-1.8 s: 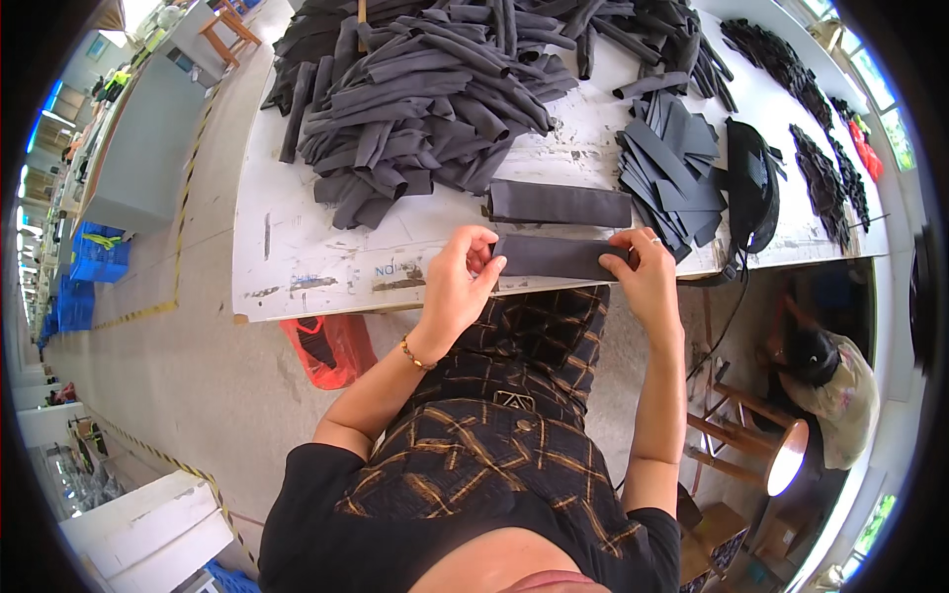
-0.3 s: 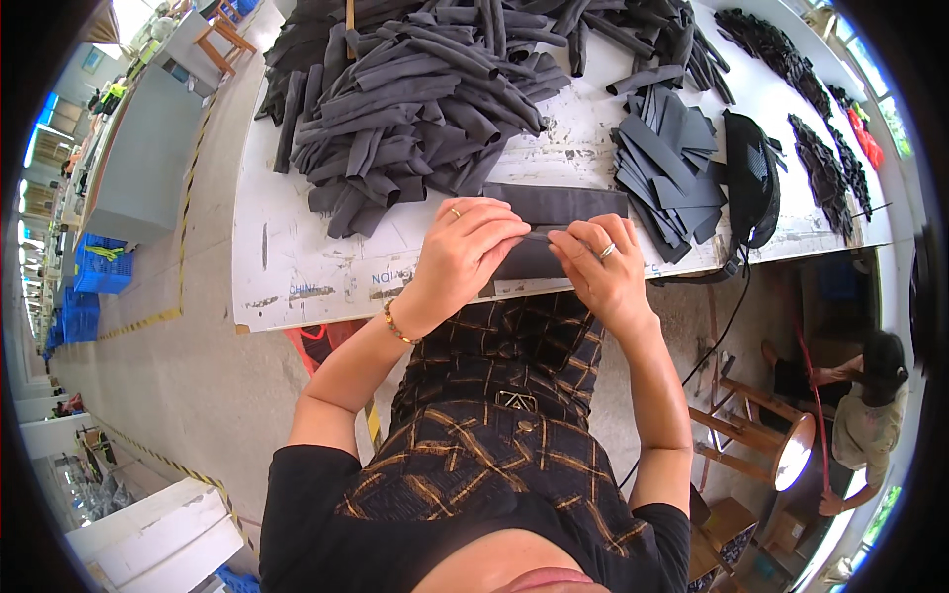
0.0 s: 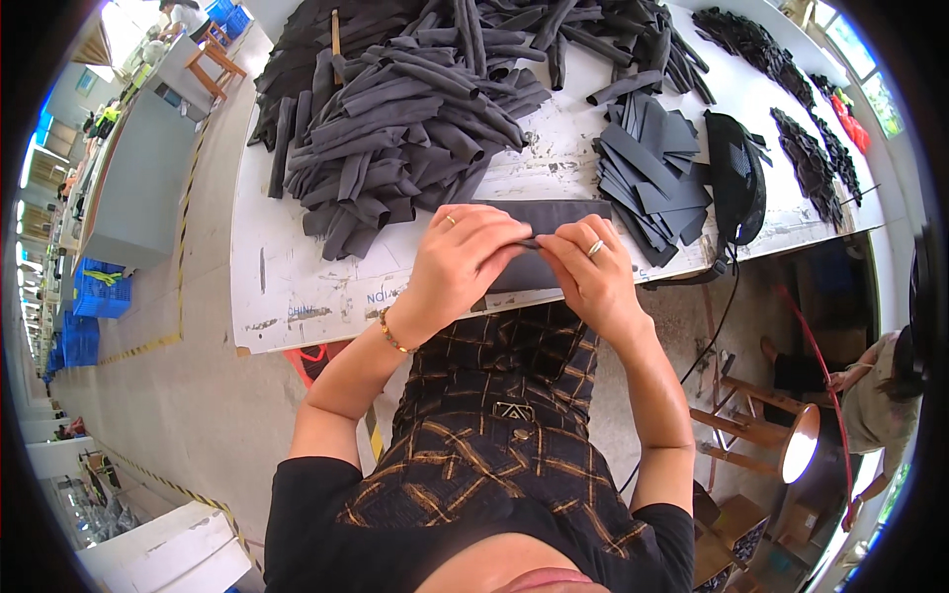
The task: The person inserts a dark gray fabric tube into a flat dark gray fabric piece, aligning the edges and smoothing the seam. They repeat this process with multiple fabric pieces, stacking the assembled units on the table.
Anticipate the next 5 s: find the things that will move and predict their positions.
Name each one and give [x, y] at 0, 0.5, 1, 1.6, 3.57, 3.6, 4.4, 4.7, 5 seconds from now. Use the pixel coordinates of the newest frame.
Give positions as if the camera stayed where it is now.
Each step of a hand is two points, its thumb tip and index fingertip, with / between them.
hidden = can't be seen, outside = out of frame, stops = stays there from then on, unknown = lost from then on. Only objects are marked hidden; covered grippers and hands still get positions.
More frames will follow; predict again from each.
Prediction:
flat dark gray fabric strap: [531, 243] [532, 251] [540, 253] [548, 270] stops
dark gray fabric tube: hidden hidden hidden hidden [380, 98] [388, 99] [467, 120] [505, 129] [499, 135]
flat dark insert strip: hidden hidden hidden hidden [668, 124] [655, 132] [614, 194] [601, 175] [625, 179]
left hand: [512, 248]/[521, 230] [505, 254]/[513, 240] [489, 251]/[493, 244] [485, 292]/[494, 284] [424, 129]/[425, 107] [426, 125]/[429, 106] [485, 116]/[511, 110] [523, 139]/[551, 128] [521, 139]/[544, 126]
right hand: [546, 258]/[546, 242] [551, 265]/[552, 251] [568, 269]/[576, 250] [584, 296]/[579, 283] [663, 153]/[659, 138] [666, 150]/[664, 129] [577, 211]/[601, 171] [576, 177]/[585, 150] [585, 162]/[589, 163]

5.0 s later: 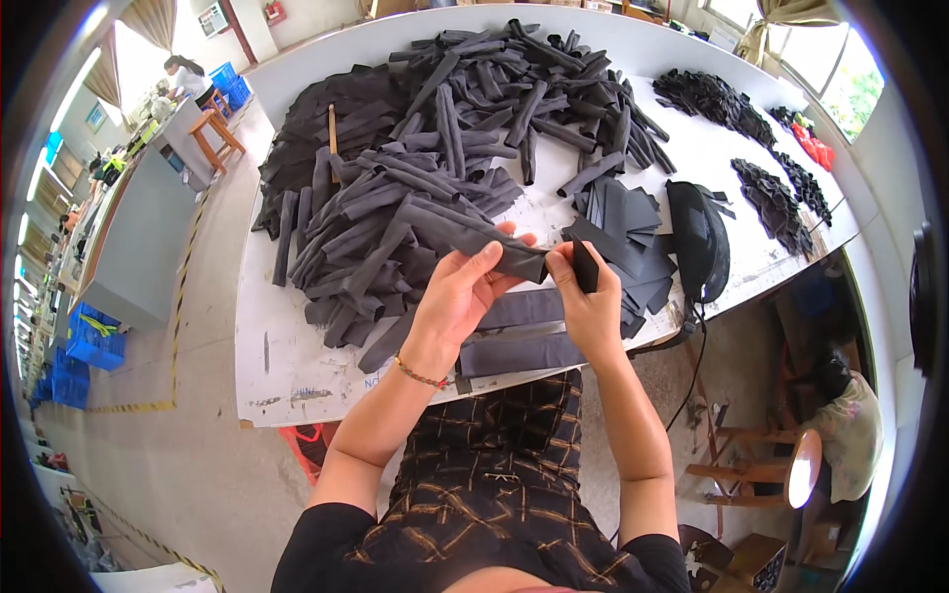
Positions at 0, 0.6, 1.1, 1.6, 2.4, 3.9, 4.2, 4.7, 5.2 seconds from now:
dark gray fabric tube: [474, 239] [484, 243] [472, 240] [500, 244] [482, 232] [421, 261] [422, 260] [439, 276] [449, 280]
flat dark insert strip: [584, 267] [568, 281] [586, 296] [574, 292] [555, 306] [525, 301] [535, 305] hidden hidden
left hand: [493, 242]/[513, 227] [488, 247]/[507, 243] [476, 236]/[496, 229] [504, 243]/[523, 231] [529, 257]/[549, 237] [498, 260]/[529, 255] [471, 241]/[499, 227] [501, 276]/[527, 266] [498, 267]/[530, 254]
right hand: [549, 256]/[553, 256] [545, 279]/[545, 262] [567, 322]/[582, 267] [574, 310]/[579, 279] [540, 306]/[569, 269] [532, 323]/[536, 307] [547, 326]/[547, 316] [543, 331]/[545, 326] [527, 320]/[542, 302]

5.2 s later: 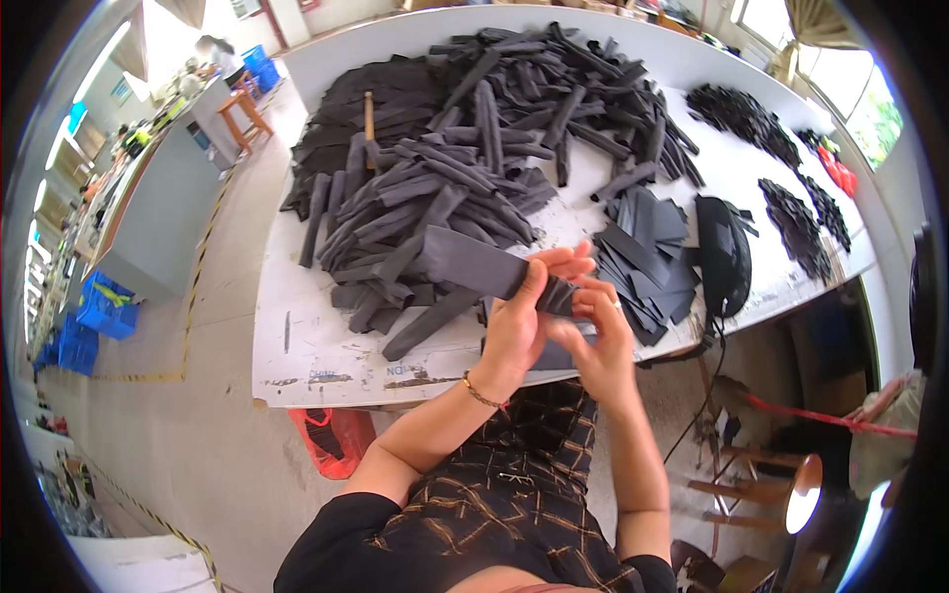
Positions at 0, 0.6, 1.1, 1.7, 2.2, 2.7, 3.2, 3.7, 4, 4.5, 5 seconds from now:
dark gray fabric tube: [497, 271] [530, 290] [538, 290] [549, 311] stops
dark gray fabric tube: [432, 322] [432, 322] [432, 322] [460, 299] [428, 255] [517, 250] [579, 278] [497, 245] [513, 248] [527, 247] [530, 247]
flat dark insert strip: hidden hidden hidden [627, 247] [619, 260] [619, 316] [587, 320] [586, 311] [590, 316] [604, 322] [600, 321]
left hand: [535, 264]/[566, 254] [477, 261]/[493, 256] [461, 249]/[470, 241] [437, 321]/[426, 311] [417, 243]/[442, 242] [518, 252]/[525, 231] [538, 274]/[533, 245] [487, 234]/[504, 232] [524, 254]/[524, 239] [536, 250]/[534, 236] [538, 248]/[535, 234]
right hand: [558, 319]/[574, 303] [580, 317]/[591, 311] [609, 288]/[601, 288] [626, 277]/[637, 266] [643, 258]/[638, 249] [586, 319]/[614, 286] [573, 311]/[574, 281] [579, 334]/[591, 283] [585, 342]/[604, 292] [586, 347]/[610, 296] [586, 343]/[608, 317]

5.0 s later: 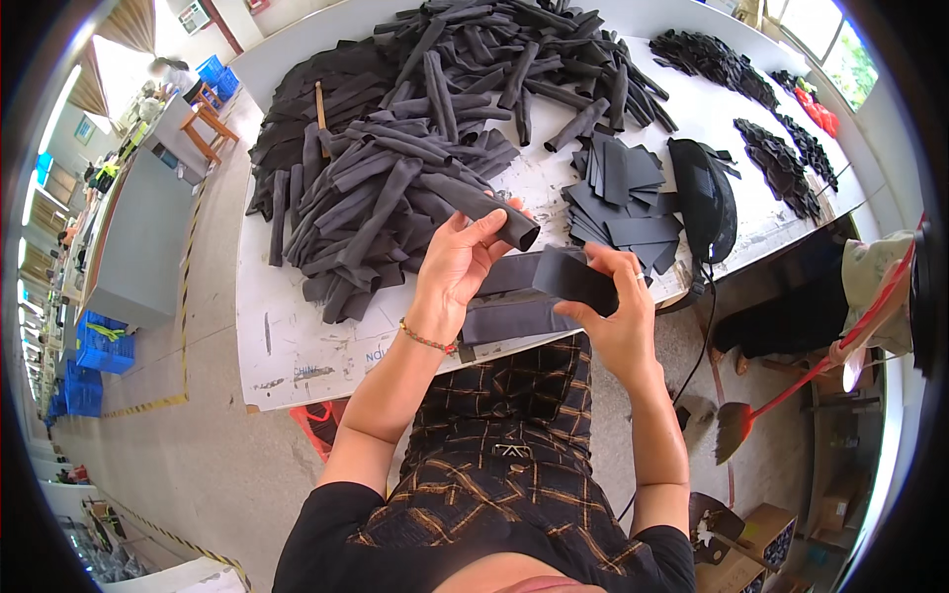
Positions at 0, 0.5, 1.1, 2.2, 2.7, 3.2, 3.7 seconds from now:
dark gray fabric tube: [480, 209] [489, 213] [448, 206] [446, 227] [456, 240] [465, 250] [426, 226]
flat dark insert strip: [574, 279] [568, 261] [548, 285] [548, 271] hidden hidden hidden
left hand: [500, 210]/[496, 196] [514, 220]/[507, 196] [540, 234]/[562, 229] [493, 213]/[519, 207] [495, 226]/[523, 212] [501, 235]/[528, 221] [433, 206]/[469, 186]
right hand: [563, 304]/[583, 274] [577, 280]/[581, 255] [535, 284]/[550, 258] [552, 294]/[556, 279] [569, 287]/[577, 281] [561, 288]/[566, 280] [605, 265]/[608, 253]

